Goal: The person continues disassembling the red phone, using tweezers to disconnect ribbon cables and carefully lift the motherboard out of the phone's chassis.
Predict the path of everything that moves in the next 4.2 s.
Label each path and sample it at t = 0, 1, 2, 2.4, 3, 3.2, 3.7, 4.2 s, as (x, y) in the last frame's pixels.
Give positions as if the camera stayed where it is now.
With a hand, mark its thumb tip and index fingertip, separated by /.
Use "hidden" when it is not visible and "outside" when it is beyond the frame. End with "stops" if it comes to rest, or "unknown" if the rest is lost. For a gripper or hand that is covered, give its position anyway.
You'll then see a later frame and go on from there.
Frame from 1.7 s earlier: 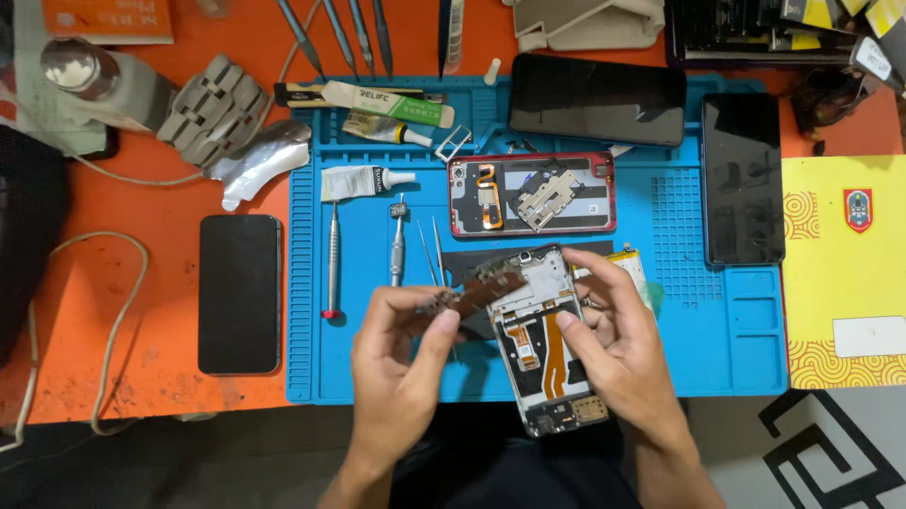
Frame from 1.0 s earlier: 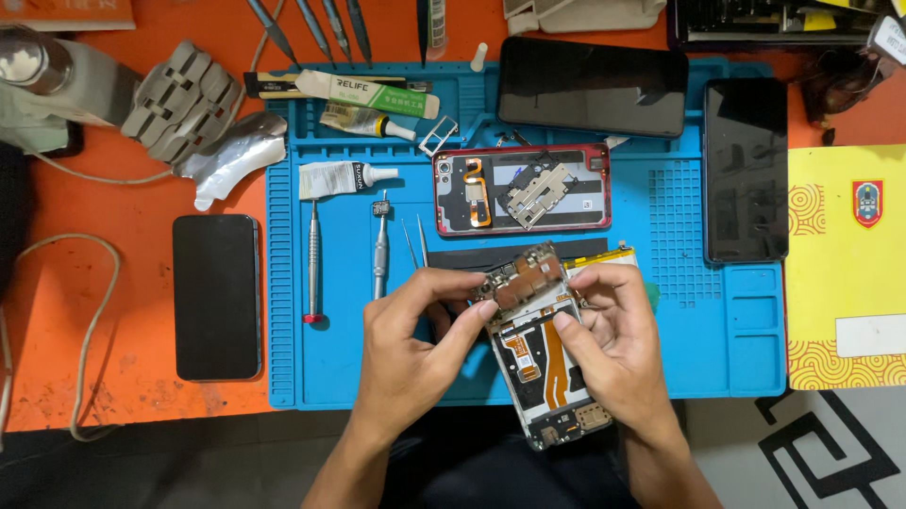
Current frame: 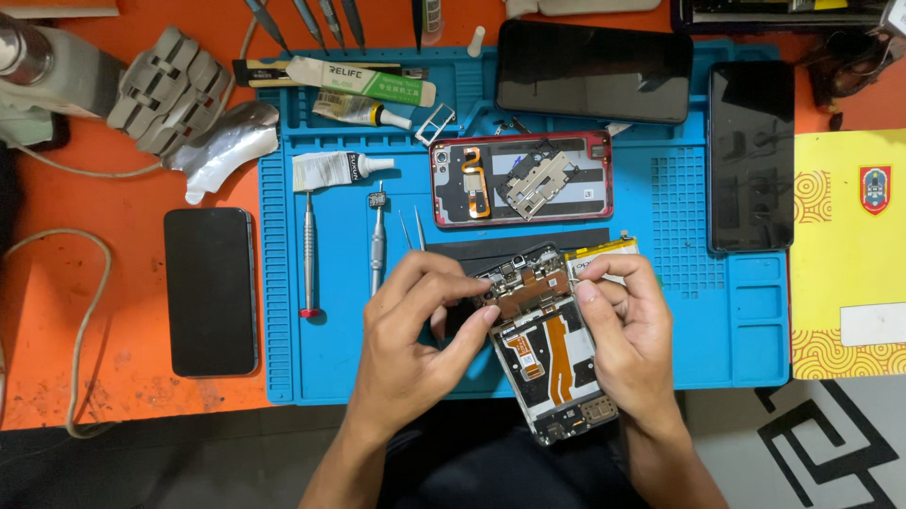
open phone chassis with orange ribbon cables: (548, 349) (543, 347) (542, 356) (539, 361) (536, 350) (532, 349) (531, 337) (534, 334)
phone motherboard with copper foil: (524, 284) (530, 291) (535, 301) (532, 302) (530, 297) (528, 296) (522, 286) (523, 284)
left hand: (494, 307)/(485, 288) (495, 310)/(494, 275) (500, 315)/(509, 278) (501, 316)/(507, 278) (494, 316)/(504, 272) (492, 315)/(499, 271) (487, 310)/(491, 264) (490, 308)/(480, 255)
right hand: (585, 286)/(587, 282) (576, 298)/(597, 293) (580, 299)/(581, 269) (570, 301)/(577, 269) (575, 298)/(586, 268) (571, 297)/(581, 271) (568, 302)/(576, 265) (570, 307)/(575, 263)

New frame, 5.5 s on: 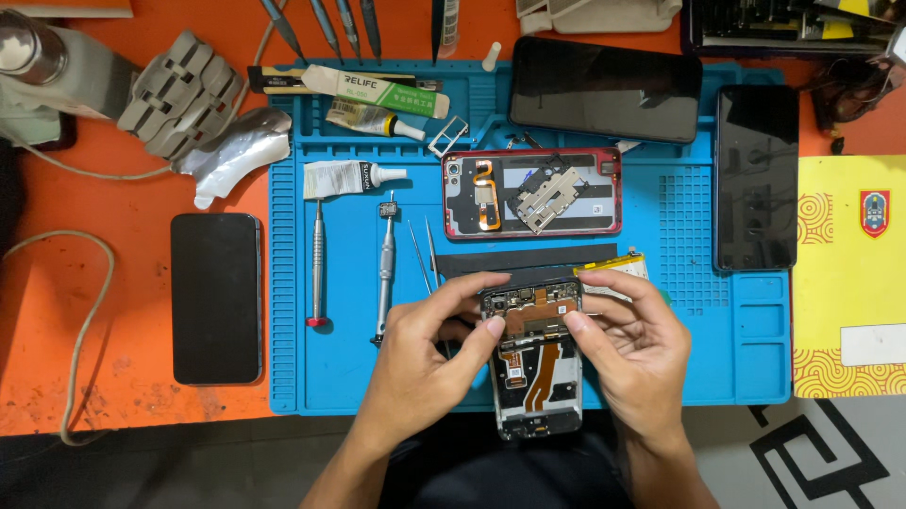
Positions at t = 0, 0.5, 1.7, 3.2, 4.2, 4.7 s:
left hand: (497, 322)/(509, 280) (508, 325)/(507, 288) (490, 316)/(491, 279) (482, 310)/(491, 283) (494, 323)/(498, 288) (496, 318)/(496, 276)
right hand: (570, 316)/(587, 279) (570, 319)/(582, 284) (561, 331)/(581, 270) (560, 349)/(580, 294) (561, 323)/(563, 275) (569, 328)/(562, 280)

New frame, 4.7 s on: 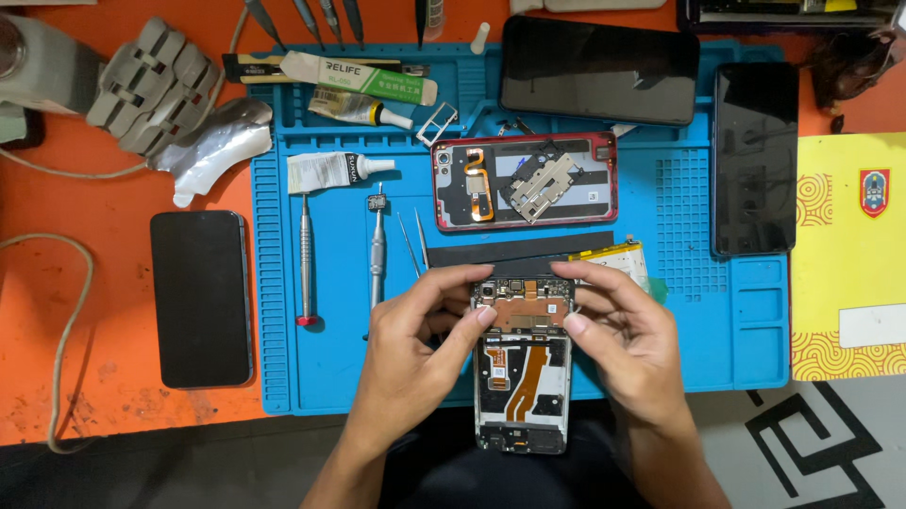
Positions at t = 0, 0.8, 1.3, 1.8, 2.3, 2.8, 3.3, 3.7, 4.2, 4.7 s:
left hand: (491, 313)/(491, 269) (483, 309)/(481, 267) (528, 327)/(515, 265) (524, 320)/(513, 276) (523, 325)/(512, 283) (521, 320)/(515, 281) (522, 319)/(517, 286) (518, 316)/(515, 285) (507, 326)/(522, 286) (480, 315)/(486, 283)
right hand: (566, 319)/(559, 270) (577, 318)/(591, 300) (569, 307)/(574, 280) (572, 303)/(574, 274) (574, 303)/(574, 276) (574, 306)/(579, 273) (568, 306)/(578, 274) (569, 305)/(573, 278) (564, 308)/(584, 279) (562, 311)/(566, 273)

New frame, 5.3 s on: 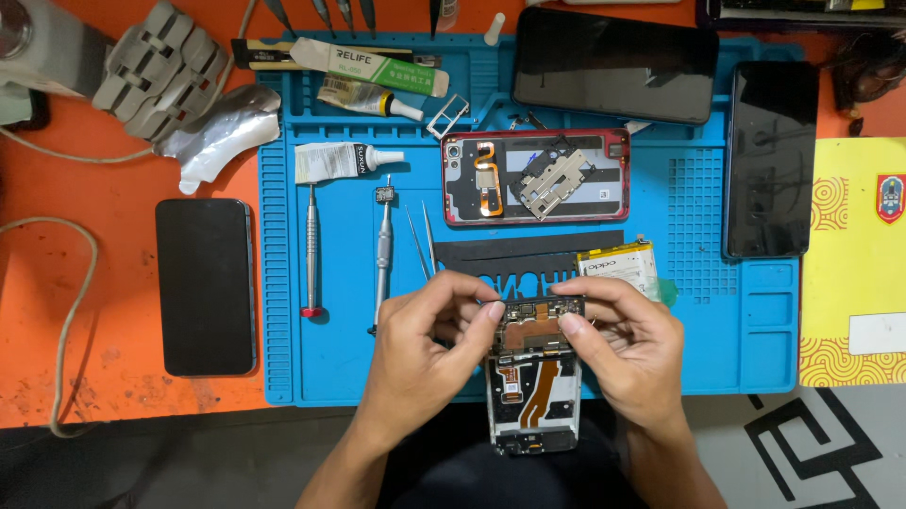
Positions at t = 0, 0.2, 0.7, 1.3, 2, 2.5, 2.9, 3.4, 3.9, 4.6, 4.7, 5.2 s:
left hand: (499, 311)/(495, 310) (499, 311)/(493, 313) (516, 329)/(522, 295) (505, 324)/(523, 294) (490, 315)/(517, 299) (501, 325)/(508, 306) (498, 317)/(507, 305) (490, 319)/(509, 281) (497, 324)/(514, 280) (495, 323)/(513, 281) (495, 322)/(511, 289) (496, 314)/(493, 323)
right hand: (562, 318)/(560, 291) (559, 317)/(558, 290) (572, 317)/(549, 289) (562, 319)/(550, 291) (560, 321)/(547, 292) (557, 322)/(550, 295) (553, 321)/(549, 296) (563, 316)/(558, 290) (578, 309)/(566, 280) (572, 305)/(562, 286) (572, 307)/(559, 289) (557, 321)/(546, 308)

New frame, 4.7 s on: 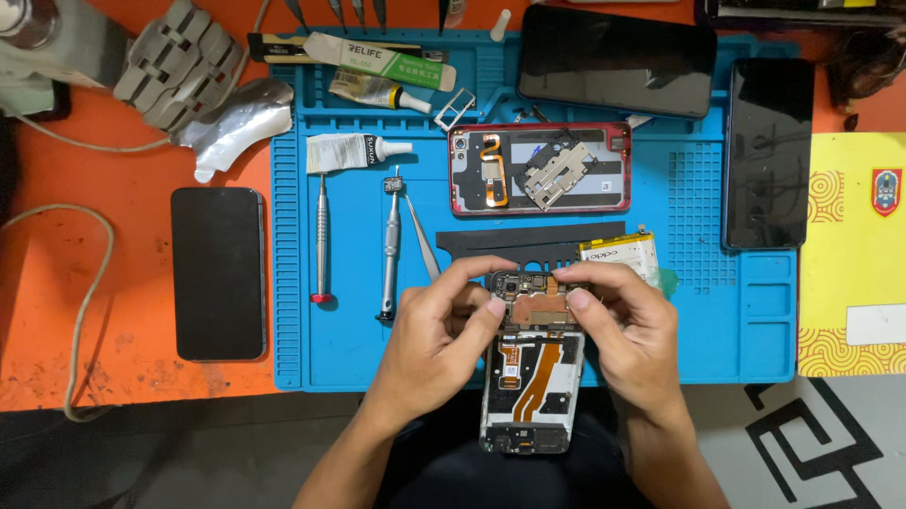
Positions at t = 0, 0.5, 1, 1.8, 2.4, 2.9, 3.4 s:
left hand: (501, 304)/(517, 273) (501, 297)/(499, 307) (516, 318)/(525, 265) (520, 321)/(516, 251) (508, 310)/(511, 254) stops
right hand: (575, 293)/(563, 275) (561, 306)/(550, 293) (577, 292)/(567, 272) (576, 291)/(567, 270) (558, 318)/(563, 266) (558, 315)/(562, 264) (548, 317)/(554, 237)

